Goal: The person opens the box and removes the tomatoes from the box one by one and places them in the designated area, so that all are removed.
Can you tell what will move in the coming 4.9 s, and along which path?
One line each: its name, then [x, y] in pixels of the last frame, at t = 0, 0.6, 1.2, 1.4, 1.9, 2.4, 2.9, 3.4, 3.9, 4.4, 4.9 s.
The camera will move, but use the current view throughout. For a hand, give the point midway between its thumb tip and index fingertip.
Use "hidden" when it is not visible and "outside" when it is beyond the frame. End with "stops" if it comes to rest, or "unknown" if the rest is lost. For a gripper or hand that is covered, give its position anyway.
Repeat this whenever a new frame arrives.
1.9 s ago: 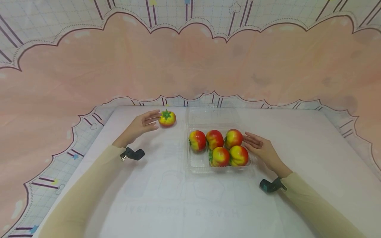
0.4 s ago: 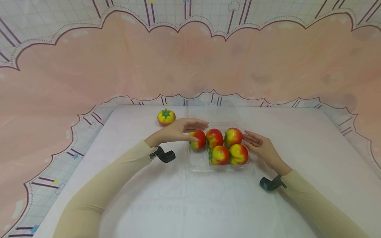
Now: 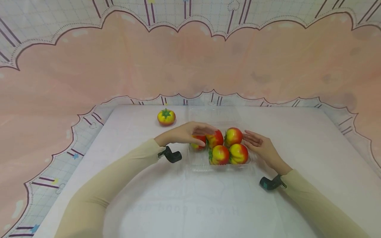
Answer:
left hand: [208, 137] [215, 144] [216, 149] [217, 150] [216, 152] [216, 152] [216, 153] [215, 153] [215, 153] [213, 153] [217, 150]

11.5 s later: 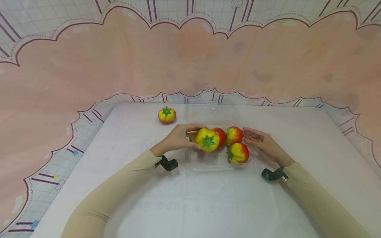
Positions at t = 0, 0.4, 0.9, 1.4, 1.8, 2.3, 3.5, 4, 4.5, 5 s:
red and yellow tomato: [207, 139] [201, 133] [189, 123] [179, 120] [169, 118] [155, 114] [146, 112] [146, 114] stops
left hand: [200, 138] [193, 131] [182, 123] [171, 120] [162, 118] [148, 114] [138, 112] [138, 114] stops

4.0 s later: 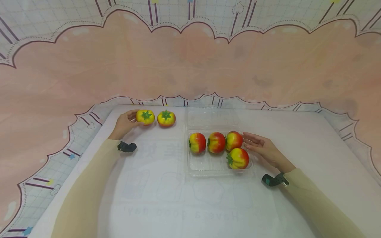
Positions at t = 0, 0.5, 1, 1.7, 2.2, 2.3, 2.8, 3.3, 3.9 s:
left hand: [137, 117] [138, 118] [137, 119] [140, 119] [139, 119] [138, 119] [137, 118] [133, 115] [130, 112]

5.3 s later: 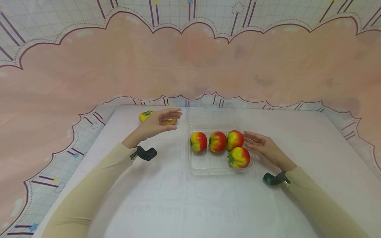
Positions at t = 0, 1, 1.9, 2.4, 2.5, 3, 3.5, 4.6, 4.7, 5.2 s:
left hand: [175, 119] [204, 129] [224, 140] [232, 147] [233, 149] [235, 152] stops

